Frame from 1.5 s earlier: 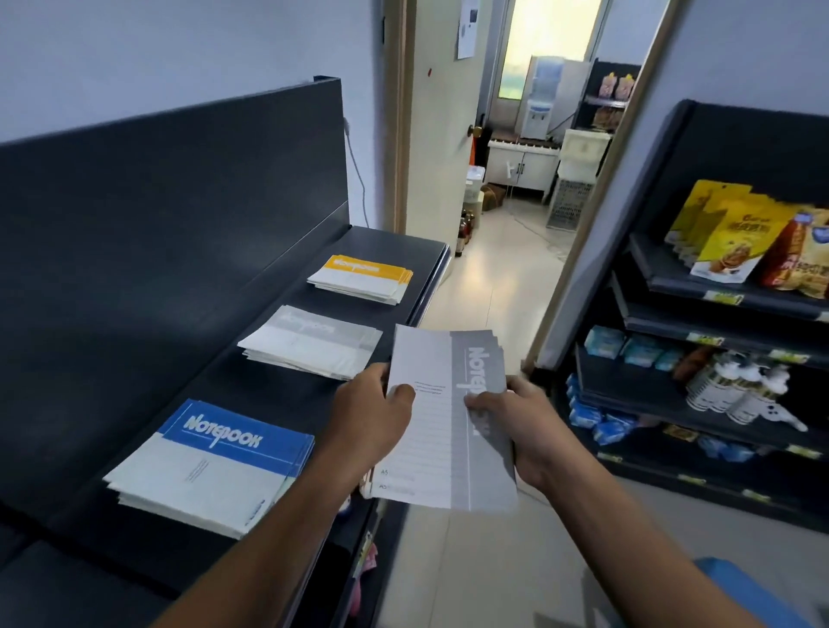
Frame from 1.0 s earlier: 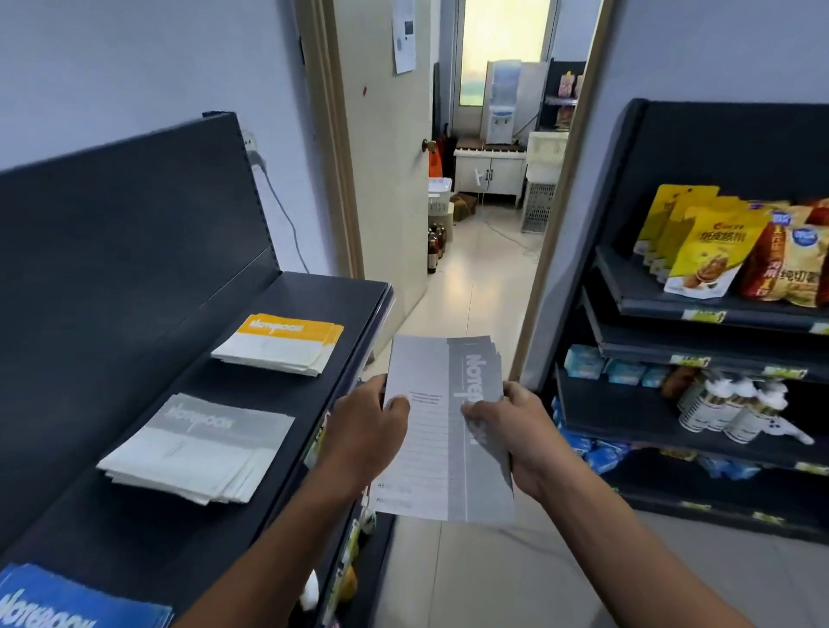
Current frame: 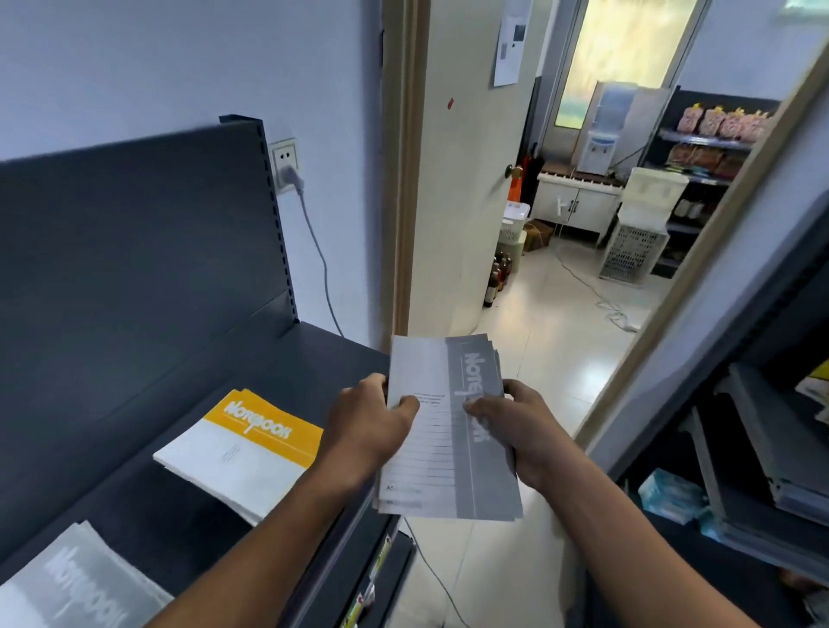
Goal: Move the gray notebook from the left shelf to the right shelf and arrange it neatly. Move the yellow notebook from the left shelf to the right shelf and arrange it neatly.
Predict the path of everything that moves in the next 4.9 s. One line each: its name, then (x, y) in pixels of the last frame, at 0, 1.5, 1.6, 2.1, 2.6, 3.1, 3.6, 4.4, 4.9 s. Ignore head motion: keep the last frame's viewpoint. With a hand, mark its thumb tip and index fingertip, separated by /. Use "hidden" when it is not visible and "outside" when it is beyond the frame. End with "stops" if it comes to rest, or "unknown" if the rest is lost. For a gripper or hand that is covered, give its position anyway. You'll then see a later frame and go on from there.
gray notebook stack: (448, 426) (356, 353) (355, 354) (356, 353) (348, 356) hidden hidden hidden hidden
left hand: (410, 390)/(400, 398) (319, 373)/(300, 377) (317, 373)/(299, 377) (312, 367)/(290, 368) (136, 476)/(108, 480) unknown
right hand: (470, 410)/(471, 392) (354, 349)/(361, 345) (355, 351)/(360, 349) (346, 344)/(345, 328) (185, 429)/(174, 419) unknown

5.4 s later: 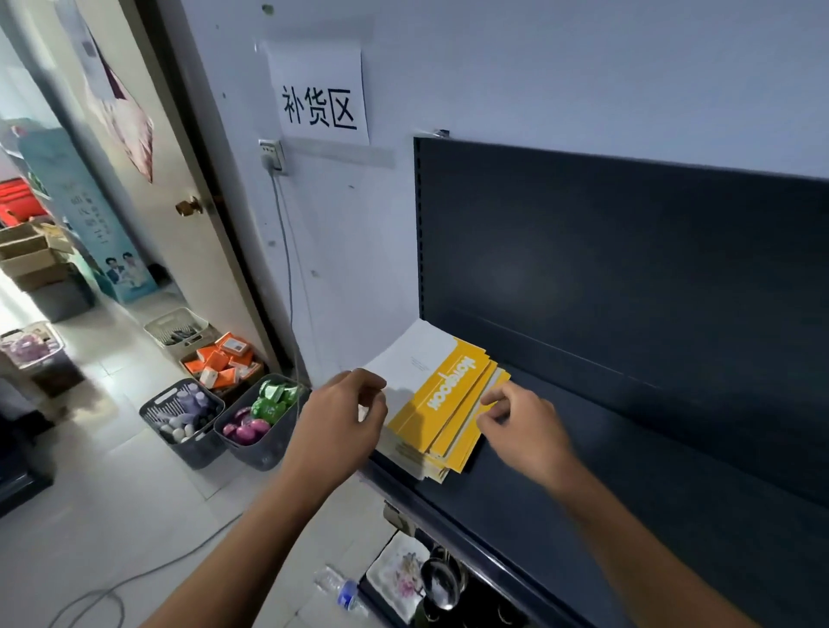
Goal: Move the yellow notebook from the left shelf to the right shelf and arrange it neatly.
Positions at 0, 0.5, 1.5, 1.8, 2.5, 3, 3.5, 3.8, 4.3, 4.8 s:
yellow notebook stack: (427, 394) (427, 394) (426, 408) (425, 407) (429, 421) (438, 429) (438, 425) (445, 421) (437, 434) (430, 415)
left hand: (380, 393)/(385, 382) (381, 340)/(383, 322) (403, 375)/(410, 340) (403, 362)/(406, 337) (408, 367)/(412, 357) (423, 380)/(422, 368) (425, 372)/(422, 349) (419, 364)/(412, 351) (420, 373)/(408, 367) (427, 360)/(419, 363)
right hand: (487, 411)/(483, 403) (468, 384)/(469, 378) (447, 386)/(482, 400) (446, 385)/(481, 400) (448, 399)/(479, 415) (457, 406)/(484, 418) (457, 397)/(472, 409) (457, 389)/(486, 396) (452, 402)/(473, 405) (438, 375)/(467, 393)

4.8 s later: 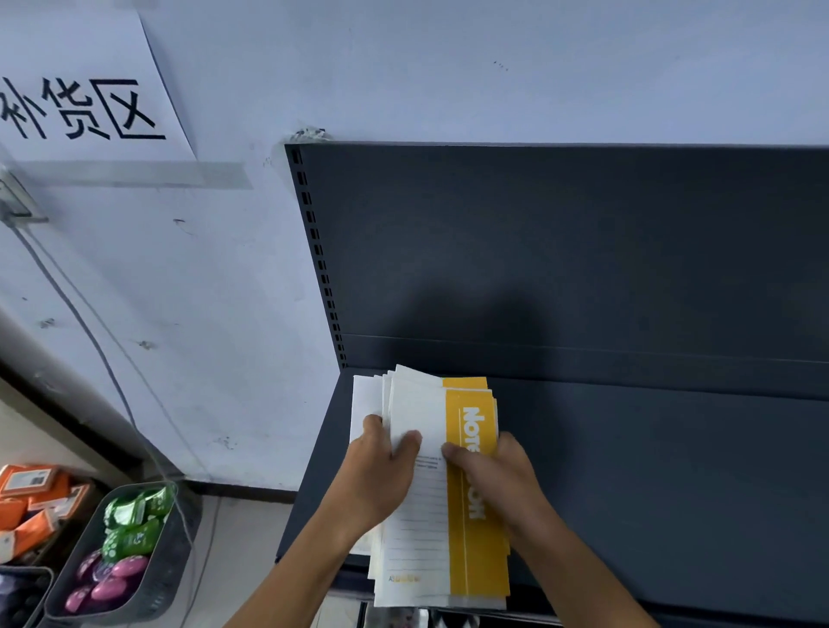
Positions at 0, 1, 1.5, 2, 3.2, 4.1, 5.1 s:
yellow notebook stack: (439, 487) outside outside outside outside outside outside
left hand: (413, 426)/(399, 432) outside outside outside outside outside outside
right hand: (437, 440)/(461, 438) outside outside outside unknown

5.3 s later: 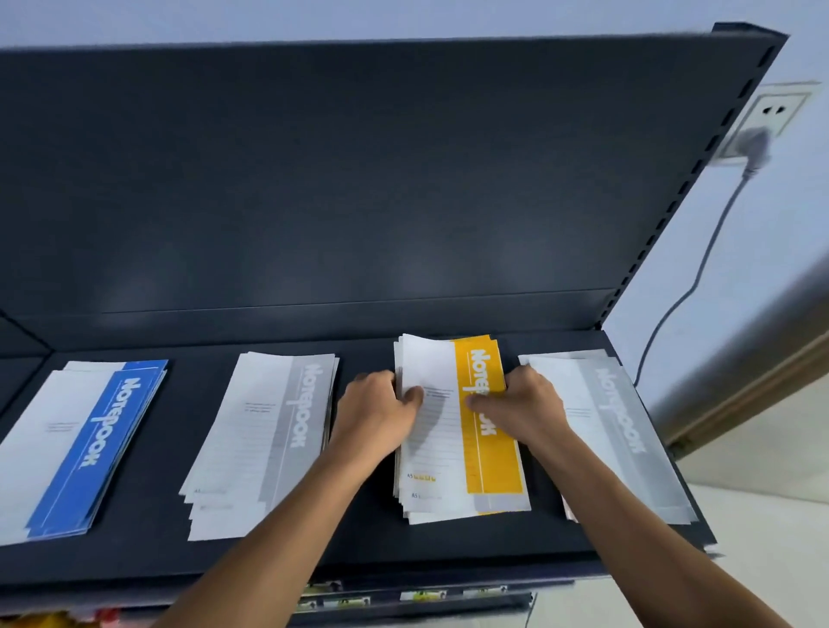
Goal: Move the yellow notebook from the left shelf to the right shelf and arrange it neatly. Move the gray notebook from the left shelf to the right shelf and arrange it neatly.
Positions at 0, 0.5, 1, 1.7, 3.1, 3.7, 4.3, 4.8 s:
left hand: (418, 384)/(403, 396) (407, 379)/(388, 381) (151, 384)/(159, 377) outside outside outside outside outside
right hand: (473, 399)/(491, 408) (461, 386)/(493, 373) (226, 373)/(243, 343) outside outside outside outside outside

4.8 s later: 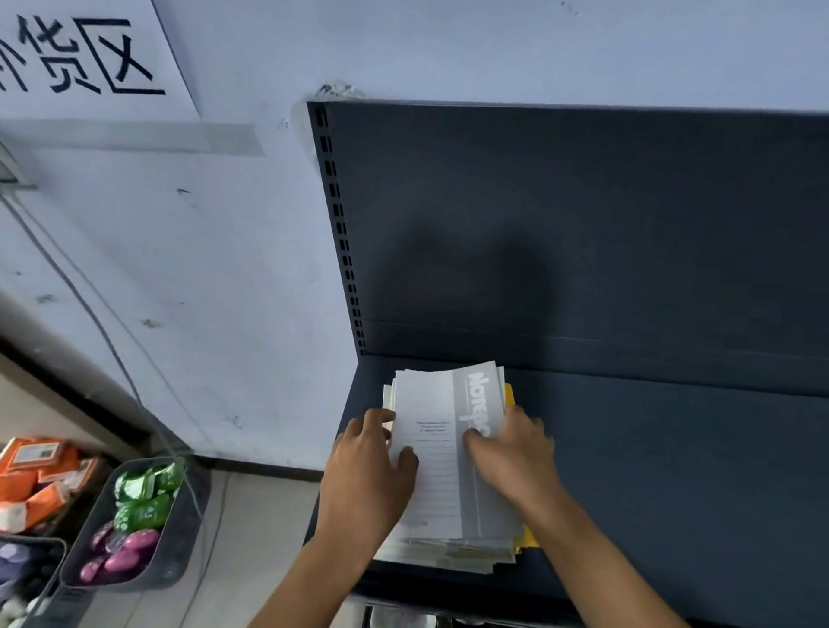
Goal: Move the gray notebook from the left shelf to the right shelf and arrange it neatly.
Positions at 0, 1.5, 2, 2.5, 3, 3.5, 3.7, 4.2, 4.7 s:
gray notebook stack: (449, 452) (671, 507) outside outside outside outside outside outside outside
left hand: (404, 439)/(390, 407) (647, 450)/(614, 421) outside outside outside outside outside outside outside
right hand: (467, 431)/(481, 423) (712, 500)/(717, 487) outside outside outside outside outside outside outside

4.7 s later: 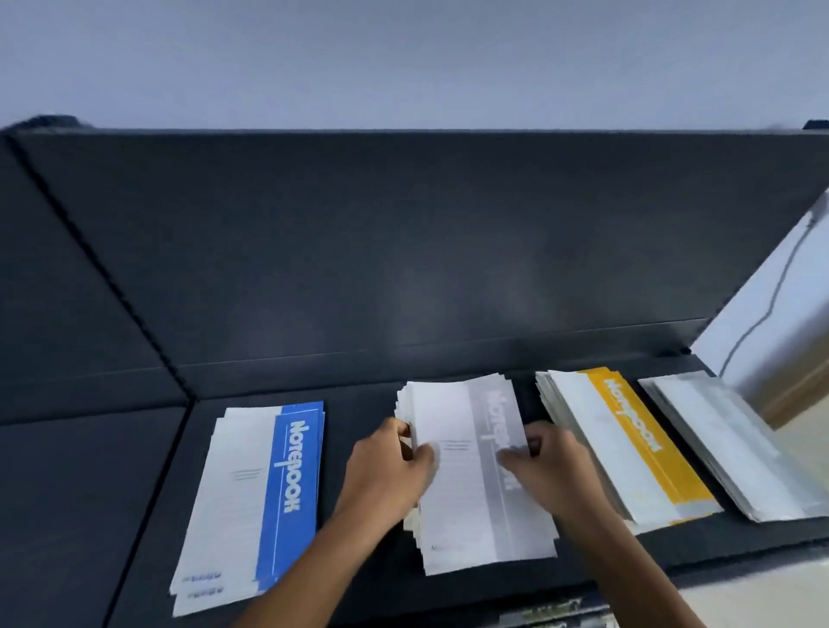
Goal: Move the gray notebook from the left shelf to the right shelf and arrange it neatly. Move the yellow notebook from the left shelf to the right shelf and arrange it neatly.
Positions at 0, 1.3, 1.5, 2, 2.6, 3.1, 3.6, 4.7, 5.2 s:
gray notebook stack: (477, 471) (449, 453) (449, 453) (449, 453) hidden hidden hidden hidden hidden
left hand: (429, 437)/(418, 434) (190, 473)/(199, 467) outside outside outside outside outside outside outside
right hand: (507, 455)/(527, 465) (268, 448)/(271, 426) (74, 500)/(83, 472) outside outside outside outside outside outside

